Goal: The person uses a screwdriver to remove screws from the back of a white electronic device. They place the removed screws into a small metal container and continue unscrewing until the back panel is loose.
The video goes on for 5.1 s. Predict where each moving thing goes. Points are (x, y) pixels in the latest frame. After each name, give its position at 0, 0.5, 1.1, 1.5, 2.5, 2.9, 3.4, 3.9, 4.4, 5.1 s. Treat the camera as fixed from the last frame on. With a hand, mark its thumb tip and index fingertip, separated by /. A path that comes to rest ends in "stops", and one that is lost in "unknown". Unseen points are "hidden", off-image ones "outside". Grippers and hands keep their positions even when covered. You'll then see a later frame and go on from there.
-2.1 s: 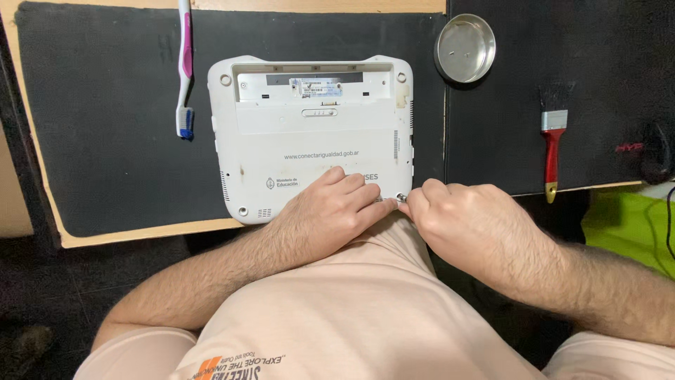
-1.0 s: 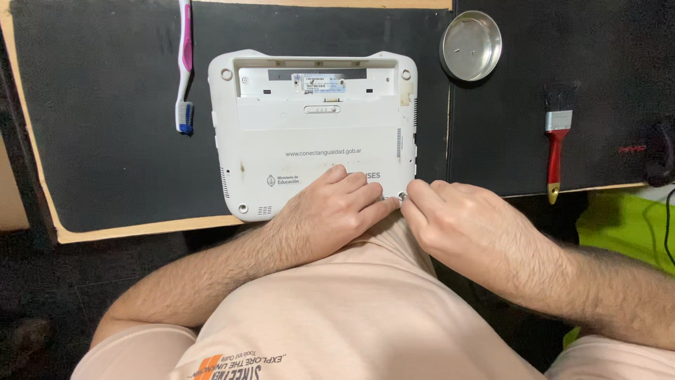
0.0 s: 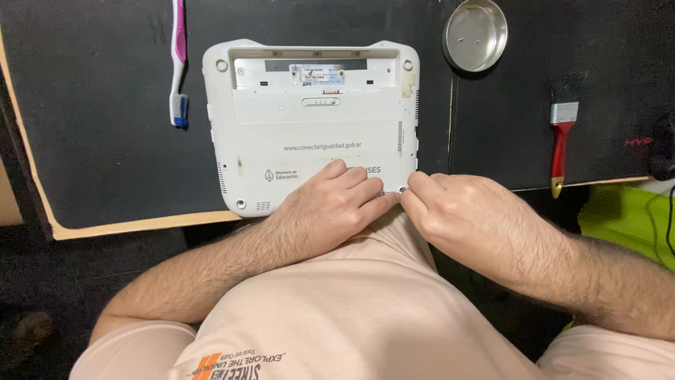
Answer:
red and orange screwdriver: (414, 196) (424, 201) (367, 72) (354, 69) (370, 67) (314, 147) (297, 151) (289, 162) (286, 169) (262, 211)
left hand: (380, 199)/(390, 196) (384, 234)/(382, 226) (267, 231)/(248, 180) (274, 226)/(251, 175) (274, 224)/(250, 173) (256, 210)/(225, 167) (238, 186)/(239, 180) (236, 183)/(239, 184) (236, 182)/(238, 181) (233, 226)/(215, 206)
right hand: (432, 203)/(428, 217) (433, 206)/(444, 209) (347, 75)/(347, 71) (334, 73)/(360, 52) (347, 67)/(374, 49) (301, 151)/(324, 123) (281, 155)/(302, 135) (270, 173)/(292, 145) (266, 178)/(284, 159) (240, 218)/(249, 204)

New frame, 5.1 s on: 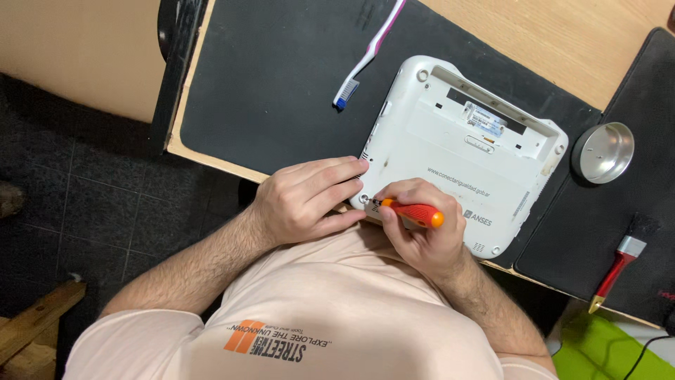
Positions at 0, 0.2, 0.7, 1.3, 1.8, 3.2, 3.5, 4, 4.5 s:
red and orange screwdriver: (409, 211) (405, 211) (396, 211) (397, 208) (398, 210) (398, 205) (387, 212) (373, 209) hidden
left hand: (369, 210)/(364, 186) (368, 212)/(362, 187) (369, 211)/(362, 186) (368, 211)/(363, 186) (368, 210)/(362, 187) (367, 211)/(359, 187) (371, 204)/(363, 187) (382, 203)/(371, 198) (375, 209)/(376, 196)
right hand: (379, 207)/(401, 200) (377, 205)/(396, 199) (372, 203)/(388, 199) (372, 206)/(388, 200) (370, 205)/(386, 200) (373, 204)/(388, 198) (362, 206)/(381, 199) (369, 227)/(361, 217) (385, 207)/(386, 224)

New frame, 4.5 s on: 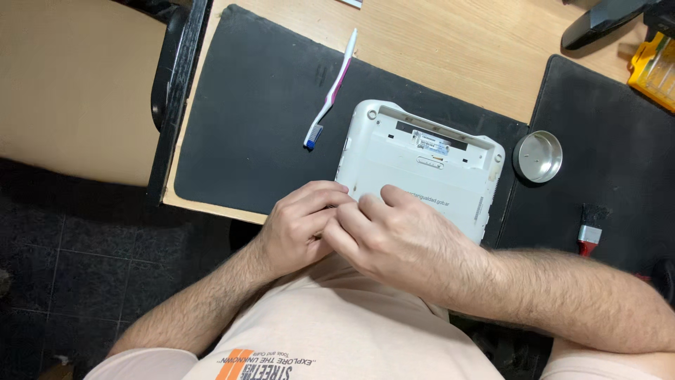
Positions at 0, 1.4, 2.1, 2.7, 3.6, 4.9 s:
left hand: (348, 224)/(349, 214) (343, 234)/(339, 192) stops
right hand: (356, 220)/(360, 235) (368, 218)/(378, 227) (365, 225)/(367, 233) stops

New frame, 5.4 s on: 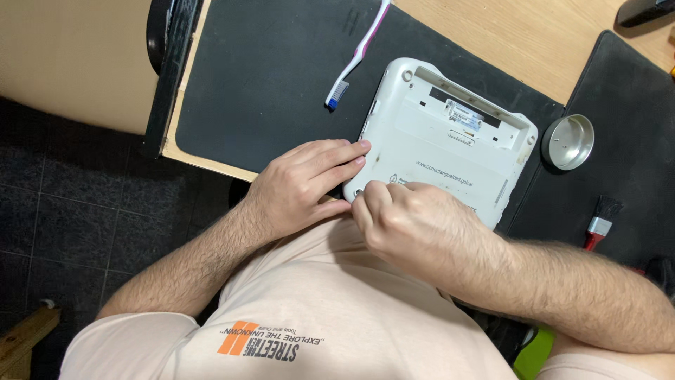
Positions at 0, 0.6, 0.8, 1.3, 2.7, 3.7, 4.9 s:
red and orange screwdriver: hidden (368, 194) (368, 195) (365, 194) (513, 132) (525, 144) (522, 153)
left hand: (361, 202)/(361, 163) (361, 207)/(361, 161) (360, 207)/(361, 161) (361, 204)/(360, 161) (471, 177)/(459, 118) (470, 128)/(466, 127) (467, 131)/(464, 133)
right hand: (387, 204)/(388, 222) (392, 200)/(396, 215) (390, 203)/(397, 217) (396, 200)/(388, 219) (493, 127)/(519, 123) (507, 142)/(530, 134) (499, 146)/(528, 139)

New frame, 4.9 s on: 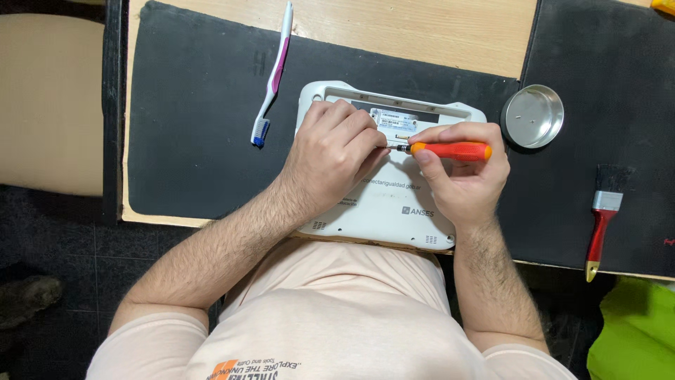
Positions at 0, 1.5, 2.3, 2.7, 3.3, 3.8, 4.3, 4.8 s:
red and orange screwdriver: (443, 150) (475, 201) (464, 261) (454, 264) (446, 260) (452, 258) (429, 268) (432, 261)
left hand: (388, 139)/(381, 142) (395, 191)/(386, 187) (410, 234)/(398, 231) (409, 235)/(396, 232) (411, 235)/(395, 233) (441, 254)/(420, 243) (435, 260)/(435, 248) (434, 258)/(427, 245)
right hand: (418, 149)/(447, 134) (445, 203)/(465, 189) (435, 255)/(452, 249) (427, 254)/(441, 251) (421, 247)/(433, 247) (429, 245)/(446, 254) (419, 265)/(451, 271) (424, 257)/(462, 264)

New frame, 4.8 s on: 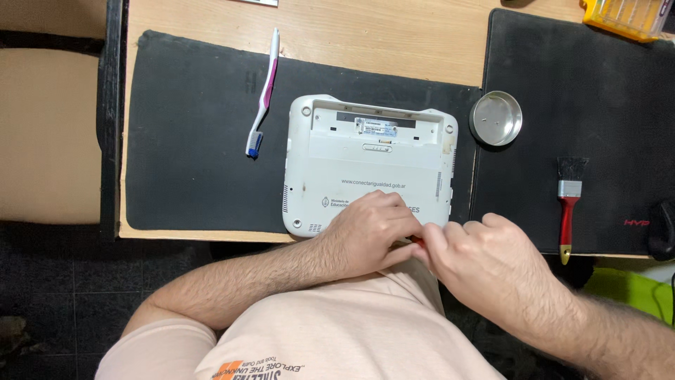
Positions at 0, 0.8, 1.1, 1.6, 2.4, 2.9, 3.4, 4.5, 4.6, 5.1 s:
left hand: (421, 248)/(413, 237) (421, 245)/(415, 236) (421, 253)/(412, 235) (420, 245)/(416, 237) (418, 242)/(414, 235) (407, 237)/(412, 235) (419, 244)/(419, 234) stops
right hand: (412, 248)/(447, 251) (442, 244)/(431, 240) (412, 248)/(437, 251) (438, 246)/(431, 254) (430, 245)/(431, 255) (437, 244)/(431, 253) (437, 246)/(434, 261) (424, 246)/(432, 254) (430, 253)/(424, 250) (441, 246)/(433, 259)

